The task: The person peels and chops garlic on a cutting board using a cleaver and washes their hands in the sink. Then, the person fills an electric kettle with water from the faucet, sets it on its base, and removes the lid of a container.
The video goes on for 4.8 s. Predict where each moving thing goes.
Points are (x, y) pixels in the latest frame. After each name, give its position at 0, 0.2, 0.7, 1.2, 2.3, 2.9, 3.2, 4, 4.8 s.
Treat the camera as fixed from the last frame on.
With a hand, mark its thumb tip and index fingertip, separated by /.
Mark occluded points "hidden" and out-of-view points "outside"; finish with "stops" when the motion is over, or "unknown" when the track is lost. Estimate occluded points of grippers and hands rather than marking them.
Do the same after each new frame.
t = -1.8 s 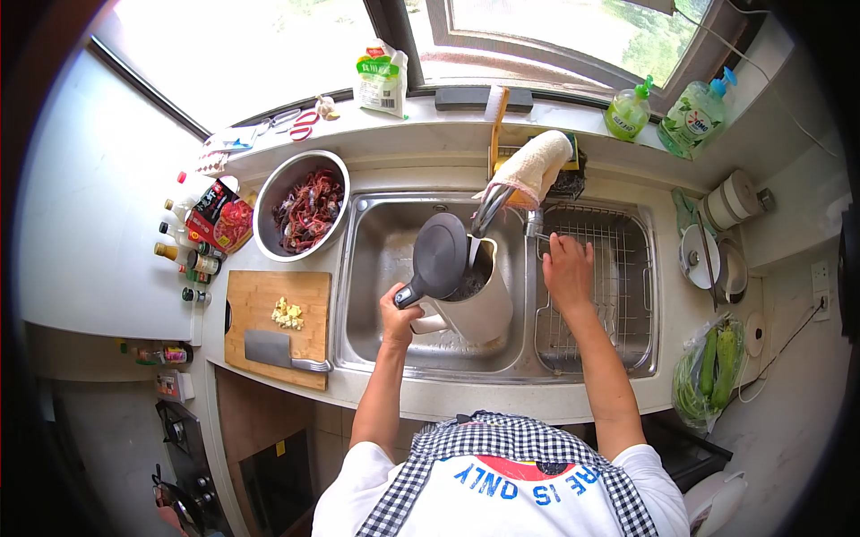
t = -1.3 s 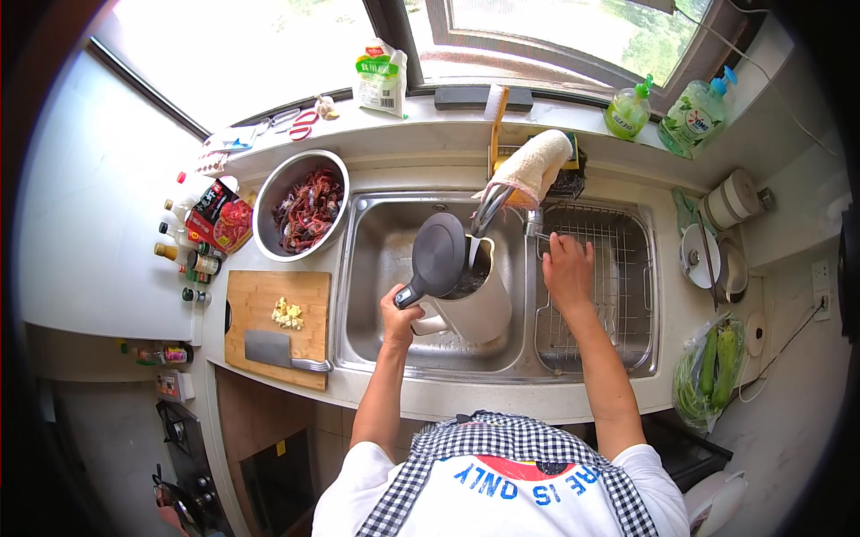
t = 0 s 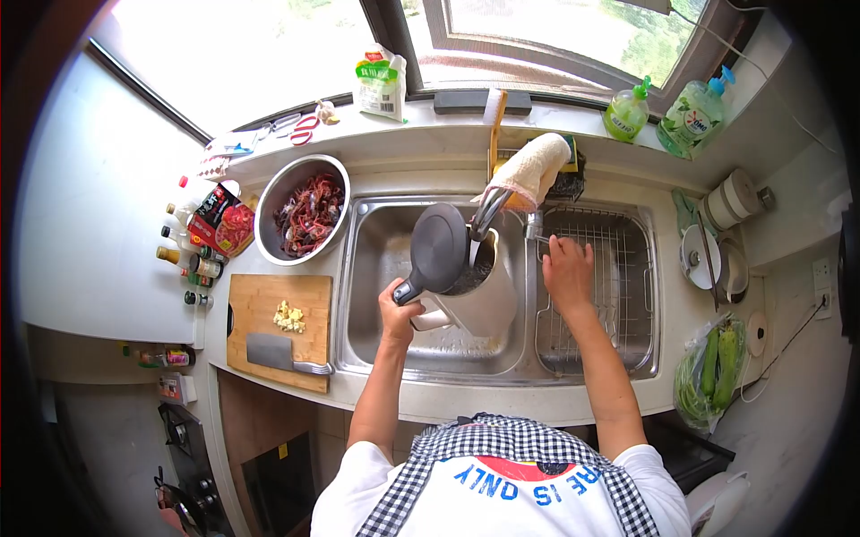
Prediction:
right hand: (547, 260)/(553, 237) (547, 259)/(553, 237) (551, 250)/(552, 239) (552, 245)/(553, 241) (550, 245)/(552, 240) (550, 245)/(552, 241) (550, 245)/(552, 241) (550, 243)/(553, 241) (555, 230)/(556, 227)

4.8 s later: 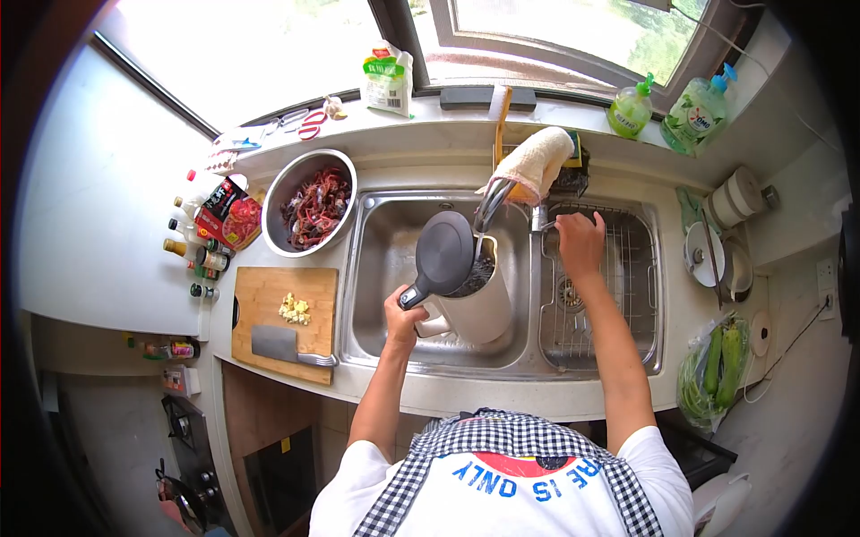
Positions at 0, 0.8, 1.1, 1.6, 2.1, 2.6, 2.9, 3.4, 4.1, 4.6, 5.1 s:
white electric kettle with black lid: (468, 287) (466, 304) (509, 323) (609, 329) (637, 369) (595, 380) (594, 379) (596, 380) (626, 393) (759, 433) (781, 379)
left hand: (423, 313)/(420, 298) (426, 344)/(417, 335) (472, 368)/(457, 366) (622, 426)/(615, 409) (620, 473)/(626, 453) (593, 472)/(592, 456) (600, 466)/(597, 450) (600, 468)/(603, 448) (512, 414)/(517, 409) (522, 374)/(525, 363) (599, 414)/(622, 379)
right hand: (559, 224)/(560, 221) (486, 368)/(486, 357) (444, 400)/(457, 369) (567, 399)/(584, 377) (602, 442)/(618, 428) (577, 451)/(586, 438) (581, 452)/(589, 439) (598, 452)/(608, 445) (642, 468)/(648, 461) (753, 489)/(760, 485) (784, 417)/(785, 417)

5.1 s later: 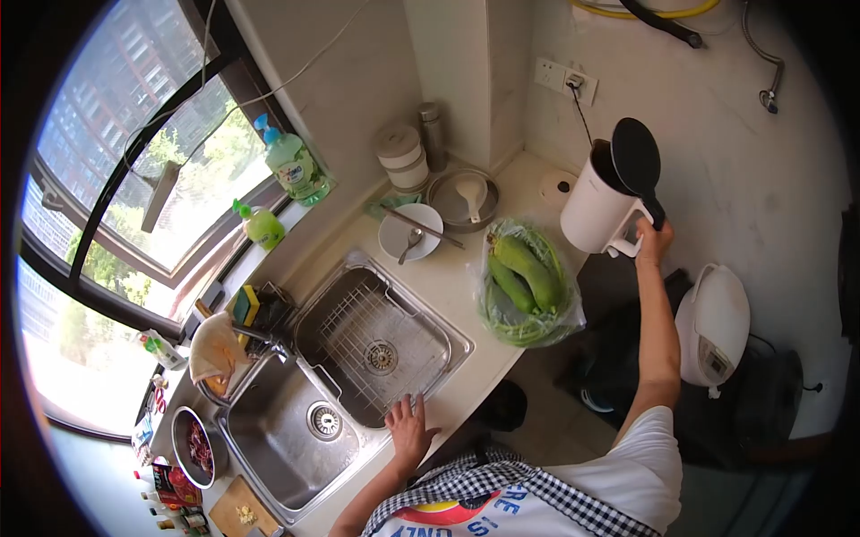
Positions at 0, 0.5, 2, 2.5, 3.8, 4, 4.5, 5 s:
white electric kettle with black lid: (607, 196) (576, 163) stops
left hand: (438, 432)/(419, 396) (437, 431)/(415, 395) (437, 430)/(414, 396) (438, 429)/(416, 395) (374, 507)/(360, 496) (353, 520)/(339, 511) (327, 523)/(315, 514) (317, 463)/(305, 452)
right hand: (642, 218)/(644, 215) (603, 172)/(606, 171) (565, 156)/(573, 142) (575, 227)/(585, 219) (426, 494)/(421, 485) (409, 504)/(403, 495) (377, 491)/(373, 482) (434, 186)/(459, 164)

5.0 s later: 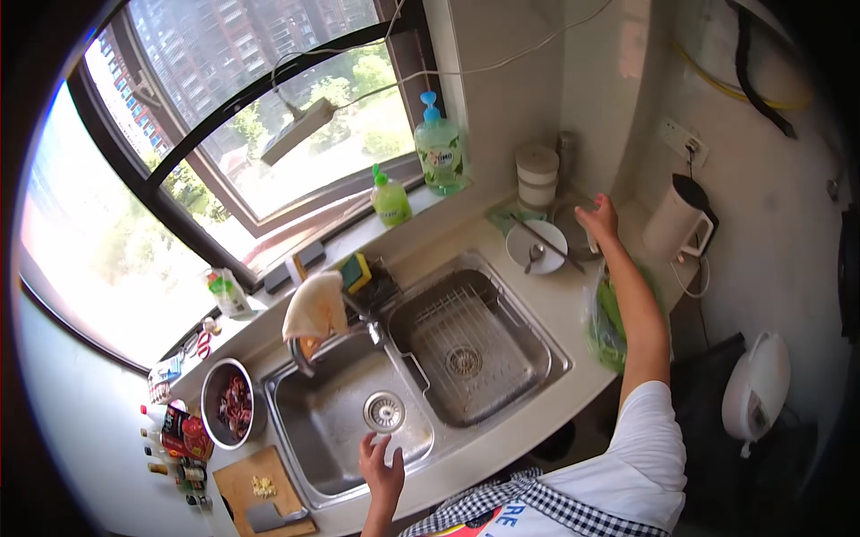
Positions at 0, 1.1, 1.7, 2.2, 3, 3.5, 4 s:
steel thermos bottle: (566, 166) (572, 146) (530, 276) (396, 495) (390, 522) (424, 491) (449, 478)
round steel thermos lid: (567, 141) (575, 128) (545, 226) (397, 475) (384, 528) (480, 435) (550, 411)
left hand: (397, 453)/(389, 440) (421, 425)/(413, 411) (444, 429)/(430, 402) (419, 495)/(385, 471) (420, 510)/(396, 490) (439, 498)/(417, 478) (466, 485)/(449, 466)
right hand: (575, 209)/(597, 195) (561, 146)/(575, 137) (526, 282)/(538, 248) (382, 510)/(387, 480) outside/(360, 516) (488, 439)/(474, 419) (543, 423)/(558, 397)

